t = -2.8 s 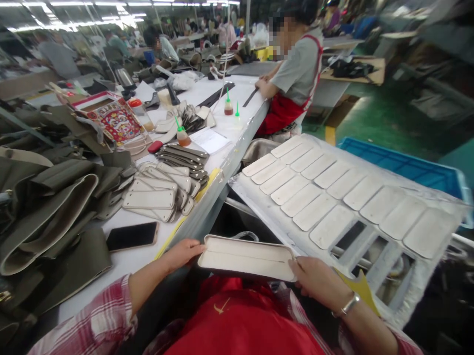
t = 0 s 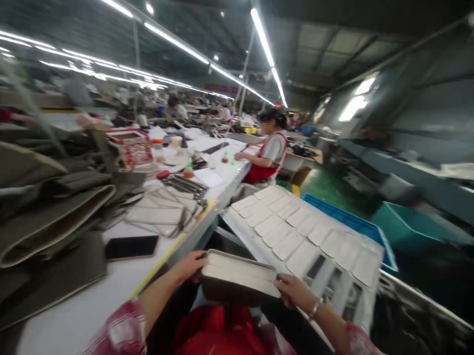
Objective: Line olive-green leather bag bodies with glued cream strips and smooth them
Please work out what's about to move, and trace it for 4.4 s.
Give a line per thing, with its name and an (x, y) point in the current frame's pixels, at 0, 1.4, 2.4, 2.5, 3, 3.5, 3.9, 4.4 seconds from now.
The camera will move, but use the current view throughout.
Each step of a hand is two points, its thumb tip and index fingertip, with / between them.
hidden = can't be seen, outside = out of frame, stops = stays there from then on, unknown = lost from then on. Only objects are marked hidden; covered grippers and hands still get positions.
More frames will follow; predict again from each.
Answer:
olive-green leather bag body with cream base: (239, 277) (249, 276) (247, 274) (247, 276) (244, 273) (240, 272) (240, 271) (247, 270)

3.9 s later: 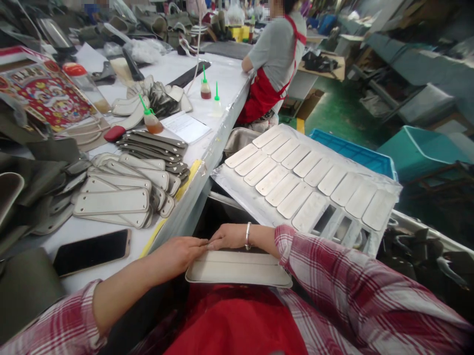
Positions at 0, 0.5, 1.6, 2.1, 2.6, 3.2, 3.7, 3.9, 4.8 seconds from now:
olive-green leather bag body with cream base: (238, 268) (248, 271) (247, 267) (240, 275) (243, 273) (242, 269) (244, 268) (245, 268) (244, 264)
left hand: (199, 254)/(211, 250) (234, 274)/(241, 263) (272, 295)/(265, 284) (272, 302)/(275, 294) (271, 295)/(274, 289) (271, 285)/(267, 284) (275, 279)/(269, 279) (274, 279)/(270, 277) (259, 273)/(254, 277)
right hand: (208, 249)/(209, 251) (271, 262)/(262, 247) unknown

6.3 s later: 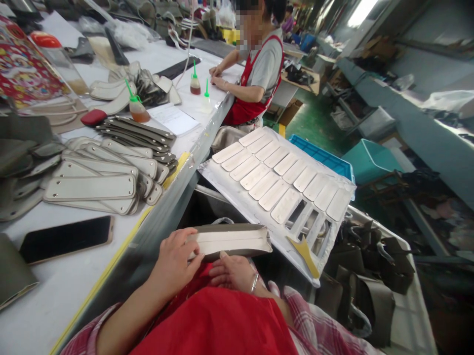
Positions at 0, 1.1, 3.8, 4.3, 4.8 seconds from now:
olive-green leather bag body with cream base: (224, 242) (224, 244) (227, 247) (229, 251) (238, 256)
yellow plastic scraper: (304, 253) (304, 253) (309, 255) (311, 252) (297, 234)
left hand: (200, 251)/(196, 254) (189, 252)/(194, 235) (264, 260)/(259, 231) (267, 263)/(262, 232) (278, 259)/(271, 231)

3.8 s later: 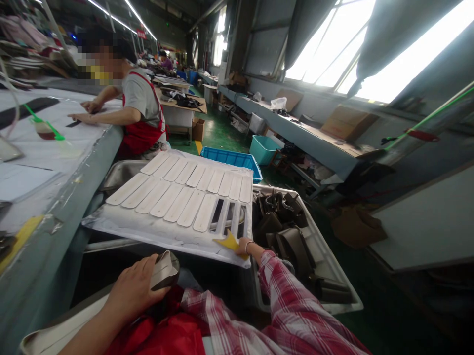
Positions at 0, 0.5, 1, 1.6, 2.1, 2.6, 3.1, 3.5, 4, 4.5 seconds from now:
olive-green leather bag body with cream base: (104, 306) (106, 309) (109, 309) (105, 290) (112, 288) (114, 286) (116, 294) (119, 291) (114, 290) (108, 290)
yellow plastic scraper: (230, 243) (231, 239) (211, 232) (179, 249) stops
left hand: (165, 284)/(157, 257) (166, 286)/(159, 255) (161, 277)/(166, 249) (156, 231)/(173, 247) (152, 241)/(170, 249) (153, 233)/(166, 251) (157, 240)/(169, 253) (159, 241)/(170, 257) (157, 230)/(174, 243) (159, 228)/(173, 244)
right hand: (243, 239)/(245, 244) (233, 248)/(235, 246) (207, 235)/(213, 237) (172, 234)/(180, 240) (157, 236)/(170, 241) (155, 236)/(169, 240) (153, 242)/(166, 245) (153, 243)/(166, 247) (157, 237)/(171, 243) (159, 236)/(168, 242)

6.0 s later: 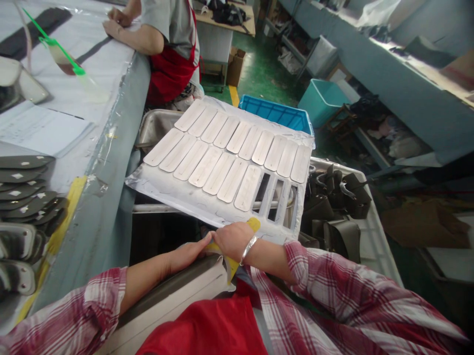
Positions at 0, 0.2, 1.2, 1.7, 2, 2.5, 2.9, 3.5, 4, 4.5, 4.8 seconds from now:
olive-green leather bag body with cream base: (170, 301) (168, 301) (170, 301) (172, 301) (166, 303) (168, 305) (169, 308) (167, 314) (167, 313) (166, 320) (172, 311)
yellow plastic scraper: (235, 252) (235, 254) (234, 252) (234, 252) (227, 244) (225, 242) (216, 242) (210, 251) (210, 235) (243, 237) (239, 241)
left hand: (210, 233)/(214, 258) (213, 237)/(212, 260) (212, 248)/(215, 262) (213, 249)/(222, 258) (206, 249)/(212, 253) (209, 248)/(210, 253) (208, 257)/(211, 254) (196, 266)/(200, 257) (193, 239)/(194, 239) (209, 257)/(210, 246) (221, 253)/(220, 256)
right hand: (211, 238)/(219, 242) (212, 236)/(222, 242) (207, 240)/(215, 241) (205, 242)/(214, 243) (194, 239)/(207, 239) (191, 242)/(205, 240) (187, 253)/(199, 246) (177, 260)/(186, 256) (179, 231)/(194, 227) (214, 237)/(229, 231) (209, 238)/(222, 234)

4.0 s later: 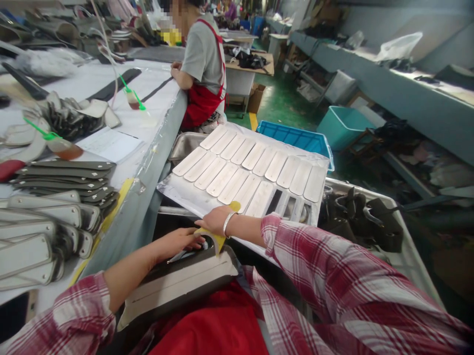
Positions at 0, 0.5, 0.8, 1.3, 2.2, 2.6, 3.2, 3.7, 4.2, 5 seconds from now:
olive-green leather bag body with cream base: (179, 289) (179, 290) (184, 287) (189, 290) (196, 294) (194, 284) (193, 281) (193, 288) (191, 288) (189, 285)
yellow plastic scraper: (220, 234) (248, 237) (245, 241) (246, 245) (257, 259) (260, 246) (262, 254) (260, 274) (258, 277) (257, 271)
left hand: (206, 231)/(207, 235) (218, 245)/(219, 242) (228, 245)/(227, 252) (230, 248)/(227, 253) (249, 282)/(234, 248) (233, 267)/(226, 239) (234, 245)/(236, 252) (233, 250)/(237, 255) (233, 252)/(238, 254) (225, 257)/(232, 245)
right hand: (196, 225)/(207, 226) (223, 232)/(237, 231) (219, 234)/(231, 235) (221, 242)/(232, 242) (231, 246)/(243, 251) (235, 237)/(247, 240) (235, 243)/(249, 248) (236, 251)/(249, 262) (237, 254)/(248, 265) (238, 249)/(250, 259)

